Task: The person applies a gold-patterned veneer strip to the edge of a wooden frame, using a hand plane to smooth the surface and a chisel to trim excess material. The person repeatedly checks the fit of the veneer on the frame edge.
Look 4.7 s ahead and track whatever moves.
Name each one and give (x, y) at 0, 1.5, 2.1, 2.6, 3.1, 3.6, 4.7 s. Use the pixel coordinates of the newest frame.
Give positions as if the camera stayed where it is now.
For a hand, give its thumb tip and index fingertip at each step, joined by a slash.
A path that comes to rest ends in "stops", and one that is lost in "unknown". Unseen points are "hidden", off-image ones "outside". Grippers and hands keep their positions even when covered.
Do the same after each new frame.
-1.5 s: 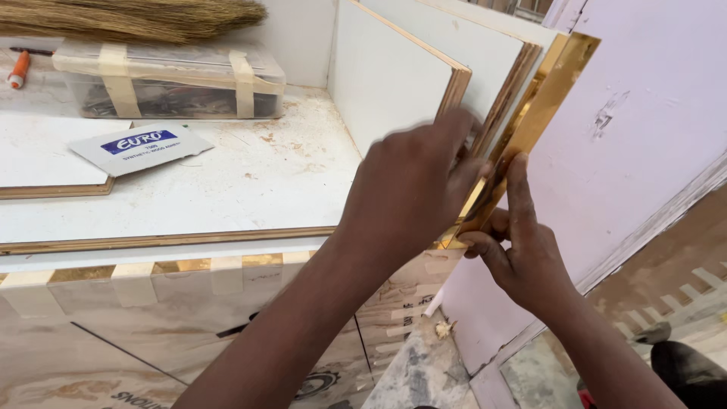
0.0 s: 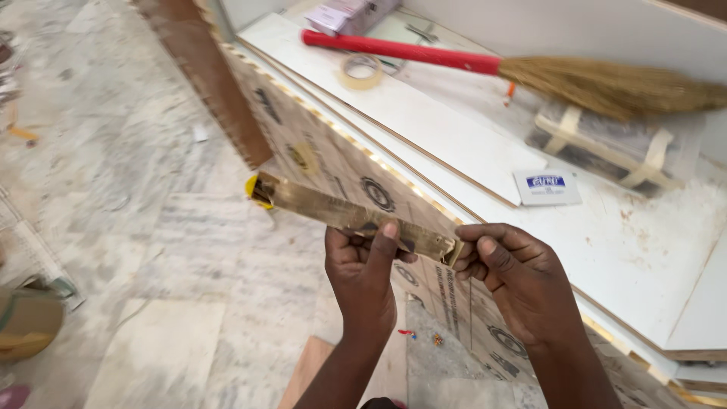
gold veneer strip: (354, 218) outside outside outside outside outside outside
left hand: (388, 226)/(372, 217) outside outside outside outside outside outside
right hand: (488, 242)/(465, 235) outside outside outside outside outside outside

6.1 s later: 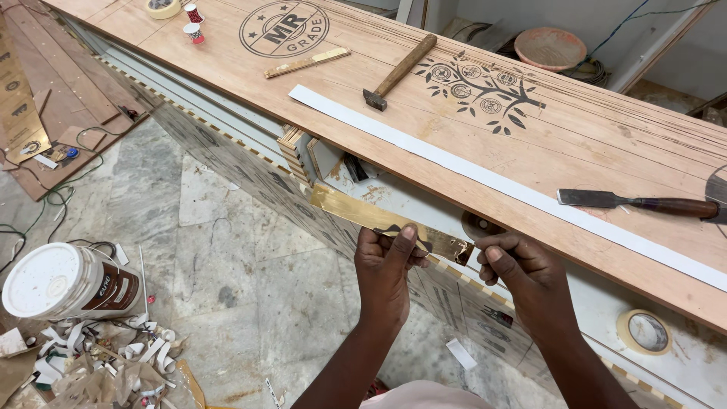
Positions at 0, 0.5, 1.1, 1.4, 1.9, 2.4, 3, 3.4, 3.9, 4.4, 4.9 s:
gold veneer strip: (390, 224) (405, 231) (425, 237) (425, 239) (415, 231) (429, 235) (572, 261) (717, 305) outside outside (690, 279)
left hand: (408, 229)/(401, 225) (432, 245)/(422, 236) (455, 255)/(445, 252) (447, 249)/(436, 245) (443, 244)/(434, 240) (455, 248)/(444, 240) (602, 277)/(583, 268) outside outside outside outside/(714, 294)
right hand: (493, 251)/(479, 249) (505, 264)/(493, 259) (517, 258)/(519, 266) (528, 256)/(521, 268) (532, 256)/(522, 270) (525, 273)/(529, 270) (690, 331)/(680, 343) outside outside outside outside

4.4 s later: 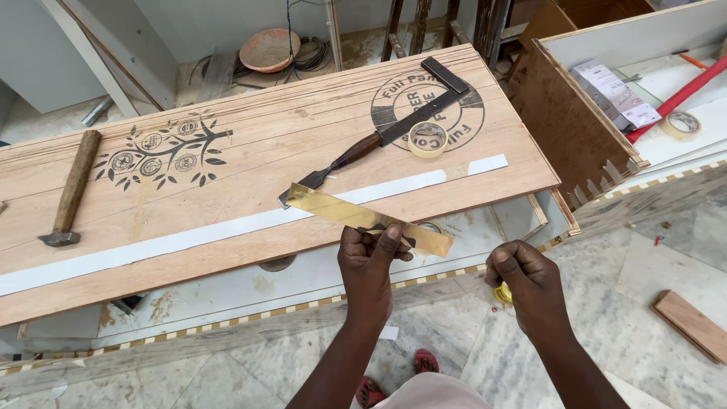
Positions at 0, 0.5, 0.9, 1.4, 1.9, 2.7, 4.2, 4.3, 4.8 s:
gold veneer strip: (369, 220) (351, 228) (330, 237) (310, 240) (302, 247) (308, 246) outside outside outside
left hand: (393, 228)/(387, 225) (367, 237)/(364, 231) (345, 245)/(341, 239) (322, 247)/(322, 243) (317, 253)/(313, 248) (323, 254)/(319, 247) outside outside outside
right hand: (499, 253)/(491, 266) (444, 257)/(437, 253) (428, 255)/(418, 261) (407, 261)/(402, 263) (385, 279)/(393, 265) (393, 269)/(400, 266) outside outside outside

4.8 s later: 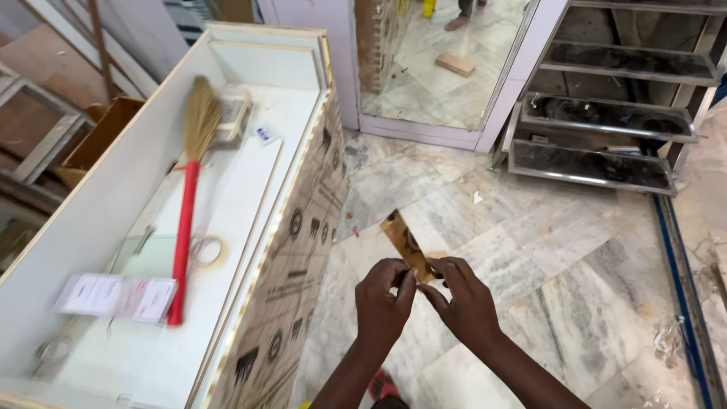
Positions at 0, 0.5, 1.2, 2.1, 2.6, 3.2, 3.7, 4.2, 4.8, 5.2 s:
gold veneer strip: (408, 247) (408, 85) (334, 59) (325, 72) (317, 65) (323, 71) (322, 71) (317, 73) (318, 66) (326, 63)
left hand: (413, 270)/(407, 271) (408, 100)/(406, 95) (341, 67)/(338, 66) (333, 80)/(332, 82) stops
right hand: (421, 288)/(431, 261) (415, 115)/(415, 113) (345, 70)/(345, 67) (333, 81)/(335, 77) stops

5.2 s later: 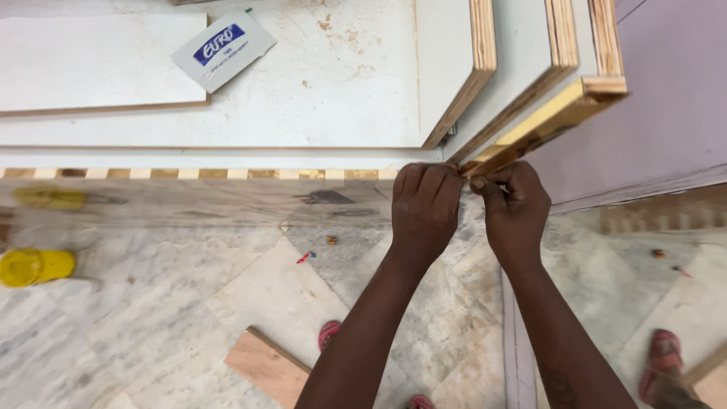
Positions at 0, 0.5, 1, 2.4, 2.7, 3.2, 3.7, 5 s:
gold veneer strip: (532, 132) (556, 149) (561, 145) hidden hidden hidden (475, 177) (512, 96)

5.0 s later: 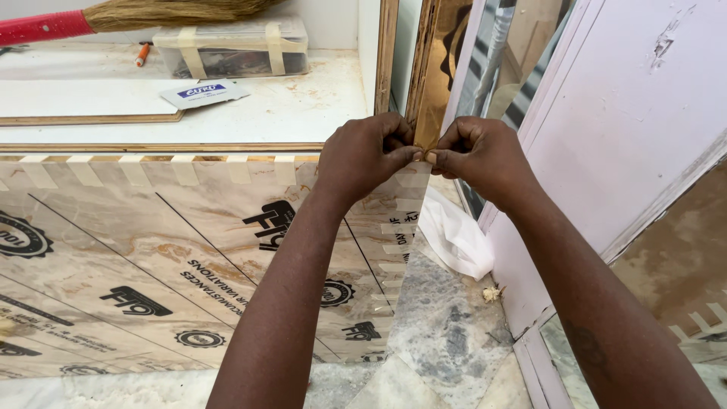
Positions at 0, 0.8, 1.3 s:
gold veneer strip: (441, 62) (432, 137) (426, 144)
right hand: (431, 156)/(440, 155) (434, 145)/(436, 140) (434, 147)/(443, 140)

